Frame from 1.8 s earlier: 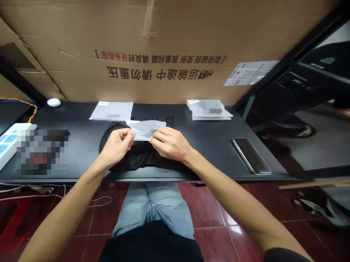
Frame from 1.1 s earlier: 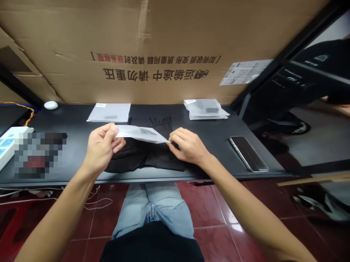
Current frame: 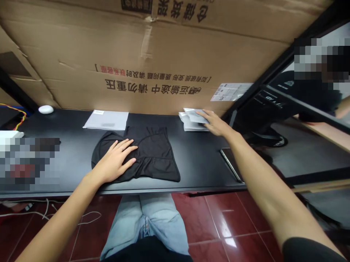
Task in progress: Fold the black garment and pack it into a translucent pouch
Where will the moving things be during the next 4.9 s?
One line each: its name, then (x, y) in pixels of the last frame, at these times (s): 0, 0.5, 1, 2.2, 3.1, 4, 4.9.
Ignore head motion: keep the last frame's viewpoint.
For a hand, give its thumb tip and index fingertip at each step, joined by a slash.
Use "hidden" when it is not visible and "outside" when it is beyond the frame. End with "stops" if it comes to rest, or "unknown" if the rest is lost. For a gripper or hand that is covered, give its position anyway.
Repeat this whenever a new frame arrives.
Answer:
black garment: (139, 156) (139, 156) (139, 155) (141, 160) (139, 167) (137, 156) (142, 155)
left hand: (135, 159)/(138, 148) (135, 160)/(138, 148) (133, 130)/(134, 125) (132, 158)/(137, 143) (106, 192)/(116, 184) (106, 155)/(94, 157) (131, 155)/(128, 151)
right hand: (205, 124)/(198, 112) (195, 126)/(196, 113) (160, 132)/(163, 124) (162, 162)/(156, 144) (179, 184)/(168, 174) (165, 157)/(162, 142) (125, 176)/(124, 162)

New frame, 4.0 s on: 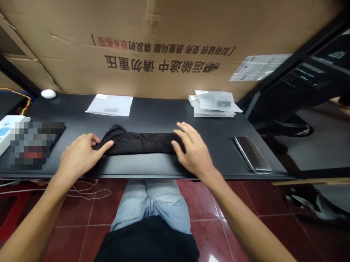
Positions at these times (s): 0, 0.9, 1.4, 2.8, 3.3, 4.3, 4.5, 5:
black garment: (142, 143) (148, 142) (153, 140) (159, 138) (162, 152) (161, 156) (153, 168) (152, 154)
translucent white pouch: (110, 105) (110, 105) (110, 105) (110, 105) (110, 105) (135, 120) (155, 133) (153, 127)
left hand: (111, 141)/(99, 143) (136, 142)/(132, 138) (140, 152)/(142, 150) (155, 143)/(149, 135) (163, 144)/(158, 146) (132, 128)/(132, 129) (143, 141)/(146, 143) (143, 138)/(146, 137)
right hand: (172, 144)/(169, 128) (130, 163)/(129, 148) (152, 154)/(145, 143) (167, 152)/(162, 141) (163, 167)/(160, 157) (166, 158)/(154, 148) (156, 168)/(144, 167) (160, 148)/(145, 142)

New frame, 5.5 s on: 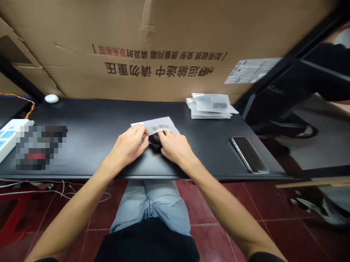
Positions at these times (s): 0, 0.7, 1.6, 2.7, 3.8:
translucent white pouch: (155, 127) (159, 129) (159, 133) hidden (212, 102)
left hand: (145, 137)/(147, 136) (147, 139)/(146, 138) (145, 138)/(135, 147) unknown
right hand: (165, 142)/(157, 129) (161, 150)/(152, 139) (147, 144)/(145, 137) (169, 153)/(168, 136) (204, 109)/(205, 96)

